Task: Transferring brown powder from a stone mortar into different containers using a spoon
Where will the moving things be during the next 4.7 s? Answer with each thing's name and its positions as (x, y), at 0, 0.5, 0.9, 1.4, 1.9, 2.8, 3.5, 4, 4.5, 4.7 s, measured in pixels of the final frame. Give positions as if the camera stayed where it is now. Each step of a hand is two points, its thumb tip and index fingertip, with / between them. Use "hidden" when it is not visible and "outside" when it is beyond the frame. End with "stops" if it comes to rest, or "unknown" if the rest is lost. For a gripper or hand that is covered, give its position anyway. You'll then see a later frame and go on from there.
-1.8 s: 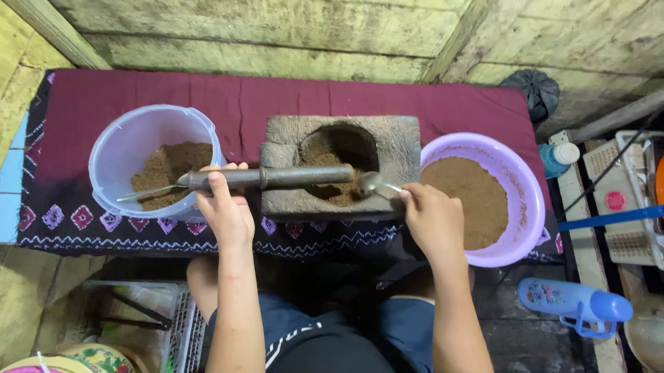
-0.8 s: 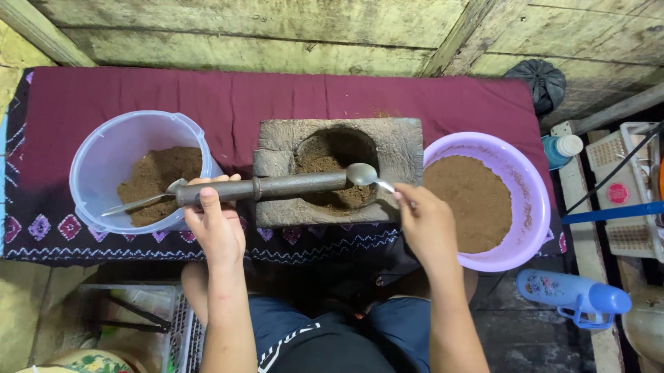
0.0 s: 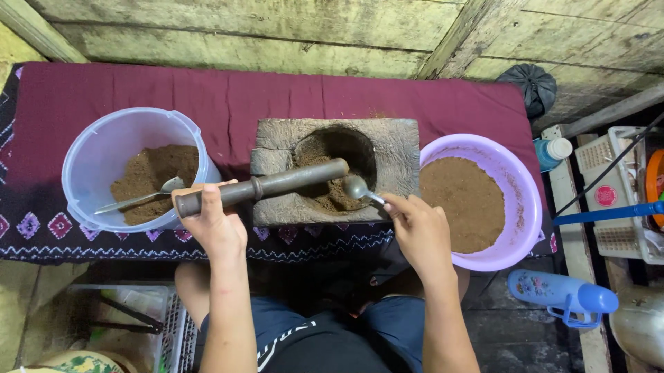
dark metal pestle: (262, 186) (260, 185) (263, 184) (262, 182) (262, 183) (258, 195) (159, 250) (198, 243) (227, 206) (230, 199)
metal spoon: (373, 196) (384, 183) (381, 190) (373, 182) (371, 184) (377, 187) stops
left hand: (211, 180)/(196, 188) (209, 175)/(197, 189) (211, 175)/(194, 185) (212, 174)/(200, 188) (213, 173)/(205, 188) (179, 208)/(181, 218) (100, 318)/(116, 318) (158, 319)/(177, 270) (220, 247)/(210, 230) (222, 237)/(212, 223)
right hand: (385, 206)/(379, 199) (397, 199)/(392, 188) (391, 199)/(385, 192) (383, 193)/(377, 184) (381, 192)/(376, 187) (385, 191)/(385, 185) (192, 235)/(203, 247) (209, 233)/(209, 224) (206, 216)/(237, 199) (213, 207)/(244, 185)

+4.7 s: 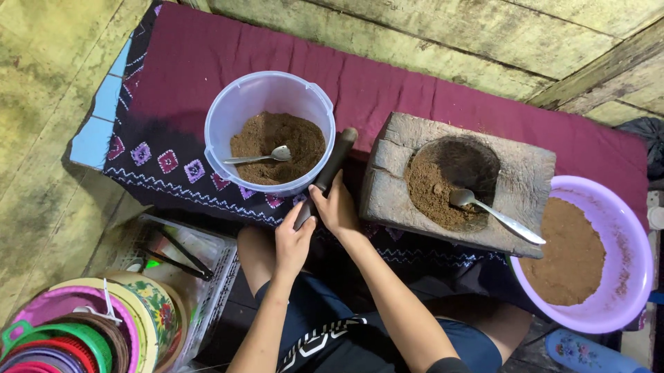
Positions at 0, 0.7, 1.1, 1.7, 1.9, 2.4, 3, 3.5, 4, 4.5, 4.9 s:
dark metal pestle: (325, 179) (330, 168) (333, 169) (348, 169) stops
metal spoon: (496, 214) (496, 214) (496, 214) (496, 214) (495, 213) (497, 212) (448, 169) (446, 181) (436, 156) (441, 162) (444, 167)
left hand: (315, 216)/(306, 199) (302, 224)/(305, 201) (303, 226)/(300, 206) (353, 220)/(350, 214) (462, 231)/(456, 226) (488, 214)/(487, 203) (452, 173)/(449, 174) (444, 181)/(456, 182) (437, 167)/(441, 164) (442, 177)/(446, 178) (439, 173)/(447, 168)
right hand: (310, 183)/(338, 170) (312, 204)/(328, 174) (312, 221)/(318, 191) (520, 233)/(530, 212) (516, 228)/(518, 222) (512, 215)/(518, 208) (523, 140)/(519, 138) (524, 142)/(518, 140) stops

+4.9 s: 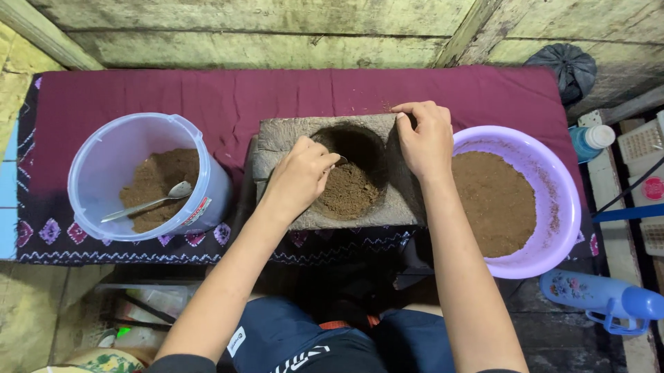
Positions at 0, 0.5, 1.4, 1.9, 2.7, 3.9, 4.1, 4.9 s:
metal spoon: (337, 161) hidden hidden (315, 172) (326, 164) (336, 173) (334, 165) (334, 163)
left hand: (327, 169)/(334, 162) (328, 168)/(329, 171) (323, 171)/(323, 171) (327, 171)/(316, 188) (327, 161)/(325, 168) (331, 172)/(336, 171) (327, 169)/(334, 164) (328, 167)/(334, 160)

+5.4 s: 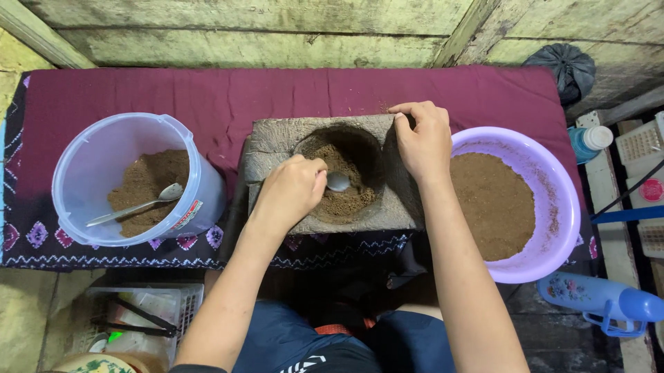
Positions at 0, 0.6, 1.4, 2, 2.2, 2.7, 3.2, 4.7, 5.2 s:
metal spoon: (328, 180) (318, 166) (336, 191) (331, 173) (329, 166) (330, 167) (330, 168) hidden hidden
left hand: (320, 172)/(324, 175) (308, 164)/(314, 165) (328, 187)/(330, 185) (317, 179)/(327, 180) (316, 172)/(325, 170) (340, 175)/(348, 173) (317, 181)/(318, 179) (336, 179)/(337, 182) (312, 179)/(306, 184)

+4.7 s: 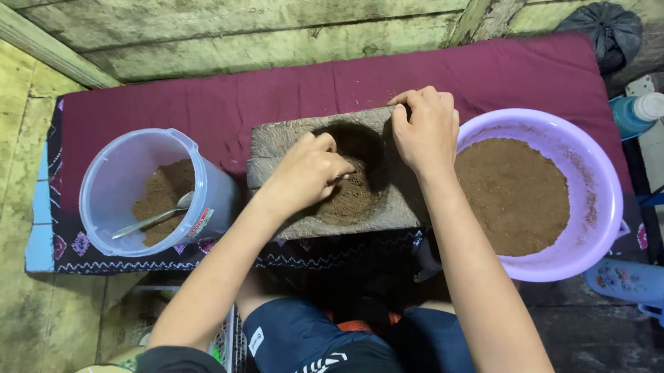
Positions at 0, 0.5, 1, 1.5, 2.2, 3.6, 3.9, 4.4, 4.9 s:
metal spoon: hidden hidden (352, 194) (349, 181) (346, 163) (353, 185) (346, 175) (335, 202) (336, 200)
left hand: (340, 178)/(340, 181) (312, 181)/(307, 186) (350, 207)/(356, 201) (340, 178)/(341, 180) (343, 178)/(346, 180) (341, 195)/(360, 191) (335, 192)/(351, 187) (323, 227)/(333, 214) (294, 172)/(301, 169)

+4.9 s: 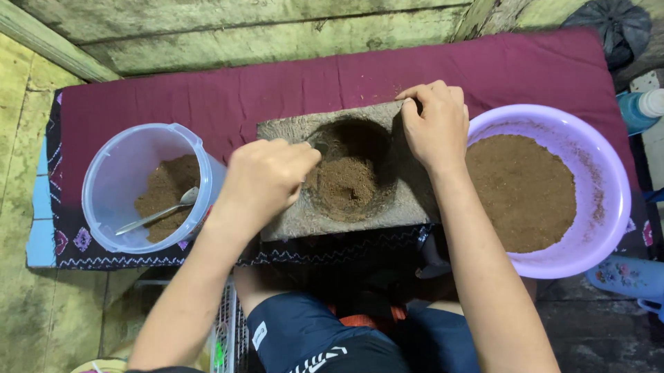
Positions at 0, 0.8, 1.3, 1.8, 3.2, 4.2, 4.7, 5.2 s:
metal spoon: (344, 196) (346, 193) (347, 139) hidden (353, 164) (367, 186) (324, 175) (357, 179)
left hand: (302, 167)/(309, 164) (326, 183)/(326, 185) (324, 150)/(328, 146) (337, 173)/(336, 177) (335, 180)/(344, 170) (351, 193)/(366, 190) (336, 178)/(340, 173) (357, 173)/(348, 182)
right hand: (408, 103)/(400, 102) (406, 104)/(400, 103) (408, 103)/(401, 103) (408, 104)/(400, 102) (412, 103)/(399, 99) (433, 88)/(411, 86) (422, 95)/(409, 93) (422, 99)/(410, 96)

